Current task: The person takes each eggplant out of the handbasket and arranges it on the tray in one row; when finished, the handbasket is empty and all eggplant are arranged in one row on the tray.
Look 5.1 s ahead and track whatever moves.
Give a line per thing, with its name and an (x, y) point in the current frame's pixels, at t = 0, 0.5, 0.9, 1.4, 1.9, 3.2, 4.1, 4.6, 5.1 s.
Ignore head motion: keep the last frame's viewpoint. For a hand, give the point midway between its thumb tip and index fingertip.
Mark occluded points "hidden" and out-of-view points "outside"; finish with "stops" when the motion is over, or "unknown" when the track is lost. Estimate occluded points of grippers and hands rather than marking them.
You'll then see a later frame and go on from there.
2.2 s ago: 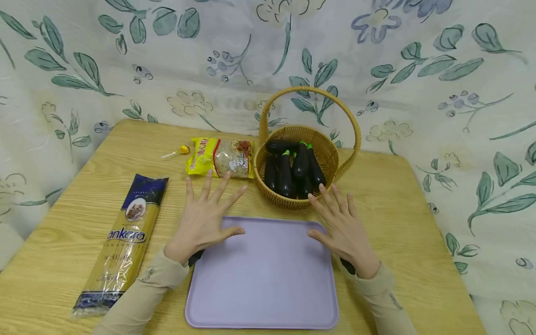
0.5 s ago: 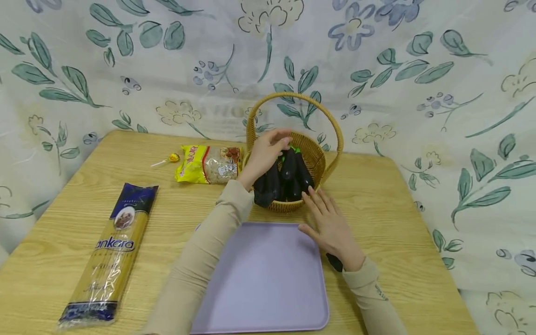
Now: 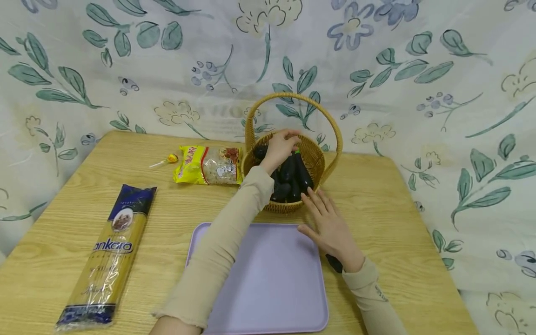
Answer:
dark purple eggplant: (286, 168) (286, 168) (289, 171) (292, 166) (290, 159) (282, 208) (287, 253) (297, 263) (308, 265)
left hand: (293, 134) (290, 141) (295, 149) (294, 155) (294, 145) (283, 193) (292, 236) (301, 243) (308, 243)

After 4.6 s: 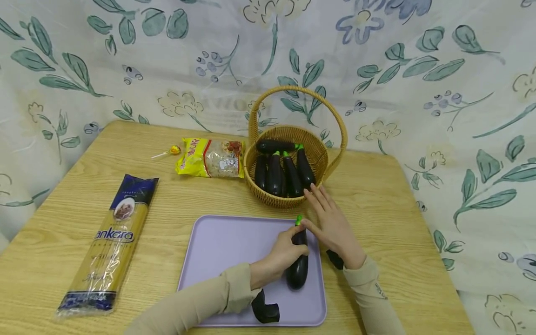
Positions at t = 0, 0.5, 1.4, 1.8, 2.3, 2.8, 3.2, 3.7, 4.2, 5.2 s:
dark purple eggplant: (298, 259) (311, 261) (299, 265) stops
dark purple eggplant: (274, 175) (274, 175) (274, 175) (274, 175) (274, 175) (278, 170) (277, 166) (275, 163) (280, 167) (275, 194)
left hand: (302, 239) (309, 239) (290, 199) (281, 163) (281, 157) (279, 162) (283, 168) (272, 157) (271, 162) (265, 184)

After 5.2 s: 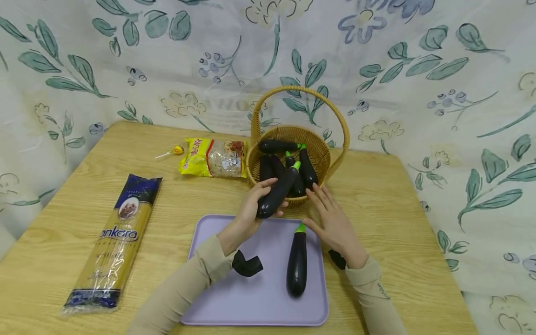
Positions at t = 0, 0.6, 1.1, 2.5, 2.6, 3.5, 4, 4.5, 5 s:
dark purple eggplant: (277, 193) (269, 217) (273, 233) (293, 258) (289, 258) (295, 264) stops
left hand: (268, 183) (264, 209) (271, 230) (281, 253) (280, 251) (279, 234) (284, 164) (290, 129) (285, 121)

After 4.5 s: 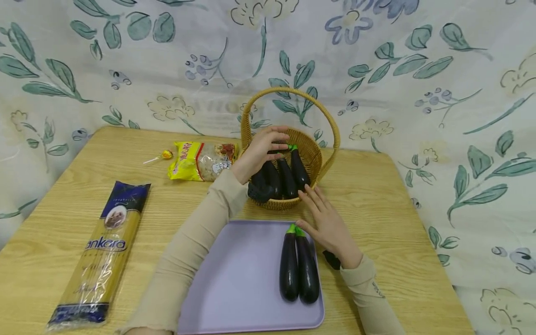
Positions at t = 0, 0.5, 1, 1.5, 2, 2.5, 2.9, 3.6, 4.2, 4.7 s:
dark purple eggplant: (271, 147) (271, 147) (271, 147) (271, 147) (274, 146) (277, 147) (279, 149) (278, 175) (267, 206) (265, 236)
left hand: (281, 130) (275, 122) (271, 118) (267, 122) (271, 143) (275, 139) (273, 143) (269, 168) (261, 198) (259, 227)

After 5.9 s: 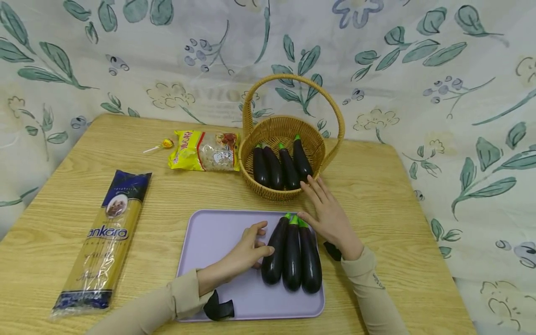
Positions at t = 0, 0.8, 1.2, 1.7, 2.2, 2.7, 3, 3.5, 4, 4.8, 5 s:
left hand: (265, 238) (269, 204) (278, 144) (294, 119) (299, 115) (297, 122) (295, 125) (297, 131) (307, 145) (299, 130) (298, 126)

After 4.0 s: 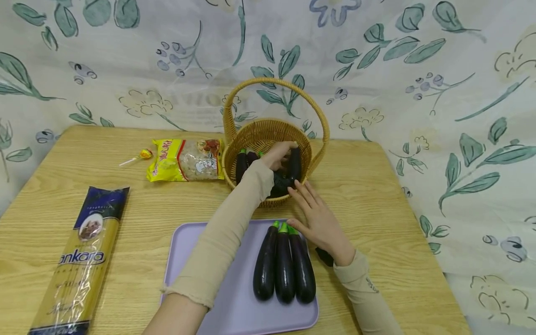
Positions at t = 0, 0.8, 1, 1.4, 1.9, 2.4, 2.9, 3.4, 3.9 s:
dark purple eggplant: (294, 164) (284, 155) (285, 155) (277, 164) (240, 225) (238, 260) (242, 262) stops
left hand: (293, 148) (284, 133) (281, 128) (272, 132) (247, 187) (247, 225) (246, 226) (244, 227) (243, 230)

